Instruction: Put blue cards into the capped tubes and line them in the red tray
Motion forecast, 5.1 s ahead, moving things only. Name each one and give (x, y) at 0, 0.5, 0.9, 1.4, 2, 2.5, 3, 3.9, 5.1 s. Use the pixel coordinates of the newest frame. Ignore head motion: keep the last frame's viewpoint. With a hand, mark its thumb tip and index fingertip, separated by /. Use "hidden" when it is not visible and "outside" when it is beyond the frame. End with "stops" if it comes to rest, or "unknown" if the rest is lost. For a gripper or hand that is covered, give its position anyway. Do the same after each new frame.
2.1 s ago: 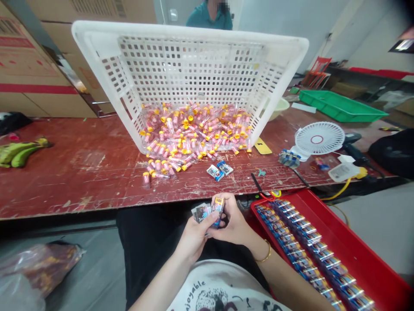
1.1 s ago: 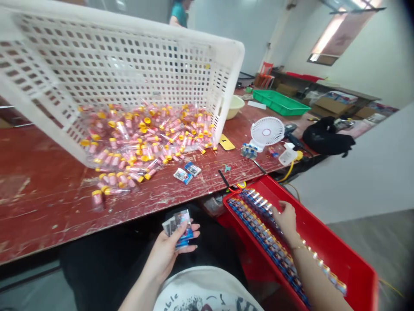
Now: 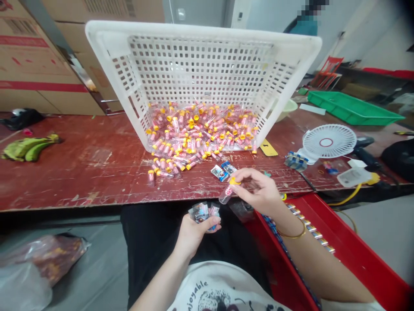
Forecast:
bunch of blue printed cards: (204, 214) (204, 215) (205, 215) (205, 215) (206, 215) (208, 214) (206, 214) (207, 213) (226, 218)
clear tube with yellow cap: (228, 190) (219, 198) (222, 195) (228, 198) (240, 206) (235, 196) (222, 201) (224, 212) (351, 272)
left hand: (220, 217)/(215, 214) (222, 217)/(217, 217) (223, 217)/(218, 215) (223, 222)/(216, 215) (221, 216)/(220, 214) (226, 222)/(219, 215) (223, 215)/(222, 212) (225, 215)/(223, 212) (235, 214)/(236, 212)
right hand: (233, 188)/(237, 183) (224, 196)/(226, 194) (228, 191)/(230, 190) (233, 203)/(232, 201) (227, 197)/(230, 194) (230, 190)/(233, 184) (221, 194)/(228, 189) (217, 231)/(225, 205) (358, 251)/(357, 253)

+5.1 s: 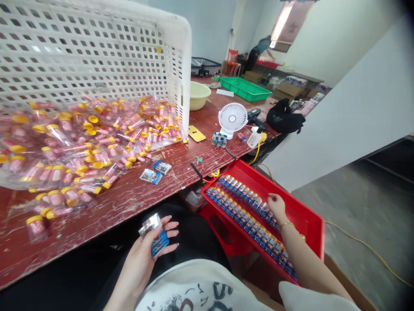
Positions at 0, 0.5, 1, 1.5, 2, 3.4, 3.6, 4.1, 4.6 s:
bunch of blue printed cards: (154, 234) (102, 258) (89, 260) (109, 251) hidden (105, 256) (103, 256) (116, 249) (147, 236)
clear tube with yellow cap: hidden hidden (112, 188) (117, 210) (107, 221) (132, 235) (131, 235) (139, 230) (209, 192)
left hand: (162, 223)/(168, 218) (119, 247)/(123, 245) (99, 250)/(112, 241) (119, 241)/(131, 236) unknown
right hand: (266, 193)/(266, 194) (129, 192)/(121, 193) (113, 192)/(103, 188) (118, 214)/(127, 200) (118, 222)/(115, 210) (126, 259)/(128, 225) (124, 263)/(128, 226) (131, 261)/(138, 220) (211, 185)/(213, 186)

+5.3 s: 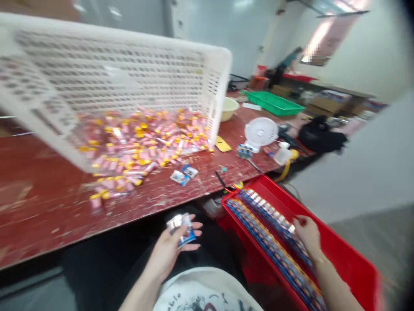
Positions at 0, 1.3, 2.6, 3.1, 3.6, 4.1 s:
bunch of blue printed cards: (182, 228) (98, 268) (135, 250) (131, 249) (140, 244) (151, 239)
clear tube with yellow cap: hidden hidden (143, 212) (140, 227) (159, 236) (165, 232)
left hand: (191, 223)/(193, 216) (102, 264)/(122, 255) (149, 245)/(149, 245) (149, 242)/(153, 238) (158, 236)/(165, 235) (169, 232)/(171, 229)
right hand: (291, 217)/(293, 217) (135, 200)/(126, 201) (144, 216)/(149, 203) (142, 228)/(147, 217) (155, 258)/(156, 227) (163, 234)/(167, 223)

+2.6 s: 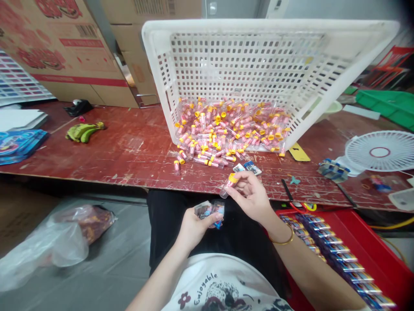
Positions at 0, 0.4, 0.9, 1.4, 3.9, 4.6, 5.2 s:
bunch of blue printed cards: (210, 212) (208, 210) (218, 210) (226, 211) (197, 206) (209, 208) (192, 195)
clear tube with yellow cap: (228, 186) (222, 197) (233, 212) (239, 211) hidden hidden hidden
clear tube with yellow cap: hidden hidden hidden hidden (197, 166) (232, 187) (217, 174)
left hand: (223, 214)/(218, 213) (225, 212)/(223, 210) (236, 211)/(236, 213) (245, 213)/(240, 211) (208, 204)/(207, 202) (222, 209)/(222, 210) (202, 192)/(202, 193)
right hand: (228, 190)/(234, 181) (225, 198)/(228, 192) (224, 227)/(233, 203) (241, 212)/(242, 205) (197, 170)/(199, 167) (233, 184)/(237, 179) (220, 181)/(223, 177)

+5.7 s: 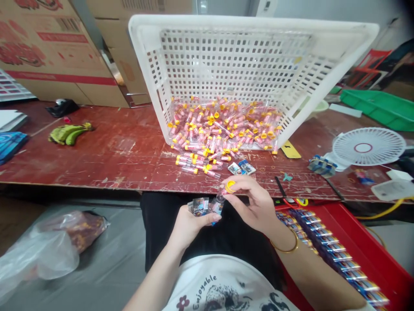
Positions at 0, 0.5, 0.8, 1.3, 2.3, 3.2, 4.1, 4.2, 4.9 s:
bunch of blue printed cards: (203, 207) (212, 203) (216, 206) (235, 214) (226, 213) (204, 201) (191, 201) (195, 203) (204, 208)
clear tube with yellow cap: (224, 194) (225, 206) (234, 207) (271, 207) hidden hidden hidden hidden hidden
clear tube with yellow cap: (212, 173) (212, 173) (212, 173) (212, 173) (212, 173) (222, 178) (219, 178) (222, 181) (216, 199)
left hand: (221, 216)/(215, 210) (226, 201)/(230, 204) (233, 207)/(232, 208) (246, 209)/(248, 208) (237, 212)/(237, 214) (214, 198)/(212, 199) (202, 199)/(200, 197) (207, 204)/(204, 200) (215, 203)/(217, 203)
right hand: (229, 198)/(230, 192) (215, 228)/(225, 196) (220, 222)/(234, 198) (286, 202)/(283, 204) (258, 189)/(256, 187) (220, 180)/(226, 174) (218, 182)/(226, 174) (221, 186)/(228, 176) (218, 196)/(220, 191)

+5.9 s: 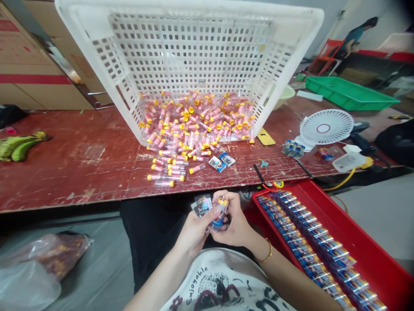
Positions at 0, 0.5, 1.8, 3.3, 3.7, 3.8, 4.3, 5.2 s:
bunch of blue printed cards: (202, 206) (202, 207) (238, 218) hidden hidden hidden (60, 240) (128, 213)
clear tube with yellow cap: (220, 212) (221, 210) (384, 288) hidden hidden hidden hidden hidden
small stack of blue cards: (227, 159) (227, 159) (227, 159) (225, 157) (225, 157) (229, 156) (171, 194) (144, 191)
left hand: (223, 208)/(222, 208) (223, 209)/(221, 207) (251, 217)/(251, 216) unknown
right hand: (213, 228)/(222, 204) (211, 227)/(222, 204) (382, 259)/(379, 266) (226, 160)/(230, 154) (224, 161)/(229, 157) (225, 160)/(229, 156) (181, 193)/(176, 190) (208, 173)/(208, 166)

